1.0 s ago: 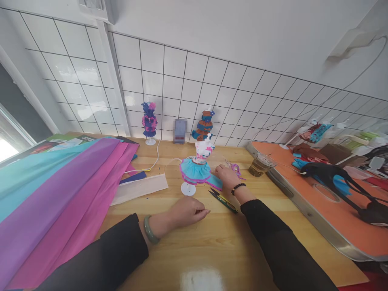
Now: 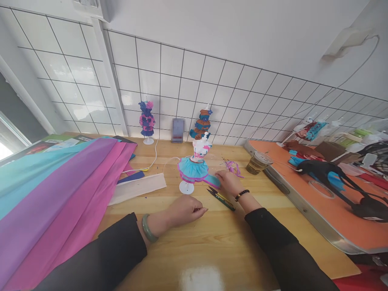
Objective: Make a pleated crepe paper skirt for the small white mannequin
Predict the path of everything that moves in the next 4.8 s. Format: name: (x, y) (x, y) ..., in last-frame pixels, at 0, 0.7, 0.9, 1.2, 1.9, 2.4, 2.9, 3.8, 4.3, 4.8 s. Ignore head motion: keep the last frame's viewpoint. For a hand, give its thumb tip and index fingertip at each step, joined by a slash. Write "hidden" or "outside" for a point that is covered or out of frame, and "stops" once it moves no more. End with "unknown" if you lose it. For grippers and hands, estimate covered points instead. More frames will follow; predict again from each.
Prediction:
bunch of purple paper scraps: (233, 167) (235, 169) (251, 166) (228, 196) (207, 222) (204, 224) (204, 222) (207, 214) (193, 214) (168, 243)
left hand: (206, 210)/(195, 217) (205, 209)/(194, 217) (205, 209)/(194, 217) (212, 215)/(213, 193) (214, 210)/(209, 225) (216, 212)/(206, 227) (215, 211)/(206, 227) (216, 209)/(216, 215) (200, 188)/(199, 207) (171, 221)/(178, 227)
right hand: (218, 176)/(217, 177) (241, 172)/(237, 171) (253, 169)/(251, 167) (233, 201)/(229, 204) (236, 177)/(236, 175) (230, 167)/(231, 164) unknown

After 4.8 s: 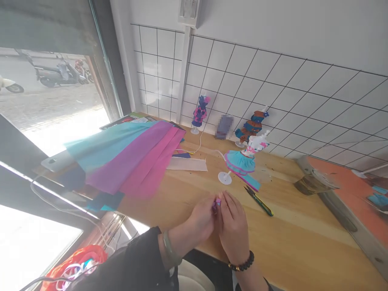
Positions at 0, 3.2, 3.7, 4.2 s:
right hand: (220, 209)/(220, 193) (204, 220)/(199, 222) (203, 220)/(198, 221) (200, 219)/(196, 220)

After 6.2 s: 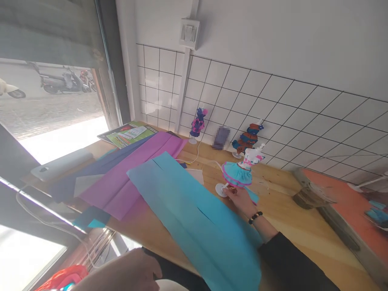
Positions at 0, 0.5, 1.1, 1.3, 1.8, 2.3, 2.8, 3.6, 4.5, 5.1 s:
small white mannequin with blue and pink skirt: (241, 170) (237, 156) (225, 147) stops
light blue crepe paper sheet: (197, 218) (198, 216) (196, 213) (198, 215) (197, 218) (199, 222) (191, 193) (191, 192) (185, 186) (185, 182)
right hand: (224, 189)/(225, 192) (219, 171)/(218, 176) (212, 164)/(212, 163) (217, 167)/(215, 167) (228, 214)/(229, 219) (222, 213)/(227, 217) (224, 181)/(223, 183) (230, 242)/(224, 233) (252, 235)/(245, 230) (252, 225)/(246, 227)

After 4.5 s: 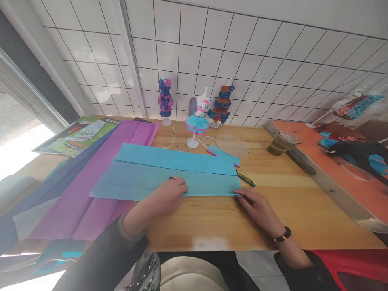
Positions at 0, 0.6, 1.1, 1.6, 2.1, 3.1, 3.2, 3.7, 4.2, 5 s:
light blue crepe paper sheet: (170, 172) (169, 170) (170, 169) (172, 171) (172, 171) (181, 175) stops
left hand: (177, 196)/(185, 196) (171, 180)/(167, 185) (157, 177)/(151, 183) (159, 181)/(154, 184) (158, 182)/(152, 186) (125, 187)/(123, 190) (123, 186)/(122, 189) (125, 184)/(122, 188) (124, 183)/(121, 174) (123, 182)/(118, 170)
right hand: (239, 196)/(233, 194) (238, 188)/(234, 190) (238, 187)/(235, 191) (241, 185)/(239, 189) (239, 185)/(240, 188) (242, 186)/(243, 188) stops

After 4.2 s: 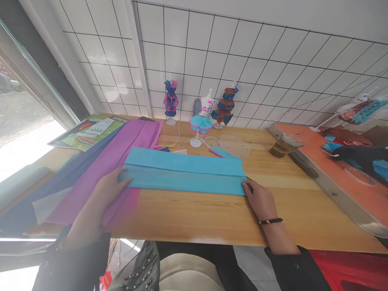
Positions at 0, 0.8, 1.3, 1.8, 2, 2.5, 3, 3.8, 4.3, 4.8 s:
left hand: (130, 177)/(128, 169) (130, 176)/(125, 165) (128, 173)/(125, 163) (129, 172)/(126, 163) (129, 172)/(127, 163) (129, 172)/(126, 163) (128, 170)/(120, 160) (183, 205)/(183, 187) unknown
right hand: (244, 184)/(245, 187) (246, 183)/(245, 186) (247, 183)/(246, 185) (245, 183)/(246, 185) (245, 183)/(247, 186) (244, 183)/(248, 185) (244, 184)/(249, 185) (244, 184)/(248, 186) (213, 199)/(214, 183) (198, 211)/(201, 191)

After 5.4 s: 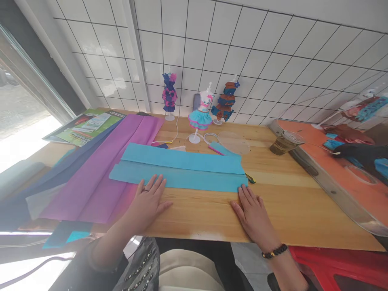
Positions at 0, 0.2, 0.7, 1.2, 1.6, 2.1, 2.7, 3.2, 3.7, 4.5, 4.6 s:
black and yellow thread snips: (249, 179) (249, 179) (249, 179) (249, 179) (249, 179) (249, 179) (249, 179) (248, 178) (265, 181) (265, 193) (265, 193)
left hand: (171, 201)/(168, 180) (154, 194)/(147, 177) (136, 188)/(120, 176) (181, 199)/(183, 185) (181, 199)/(182, 185) (178, 199)/(182, 185) (179, 200)/(182, 186) (211, 183)/(209, 182) (228, 183)/(224, 177) (227, 180)/(224, 180) (226, 180)/(224, 180)
right hand: (233, 203)/(237, 189) (233, 204)/(238, 189) (232, 203)/(237, 189) (186, 204)/(189, 186) (232, 203)/(236, 187) (237, 201)/(244, 188) (225, 203)/(228, 188) (250, 179)/(243, 173) (280, 192)/(267, 183) (264, 195)/(264, 195) (262, 195)/(263, 194)

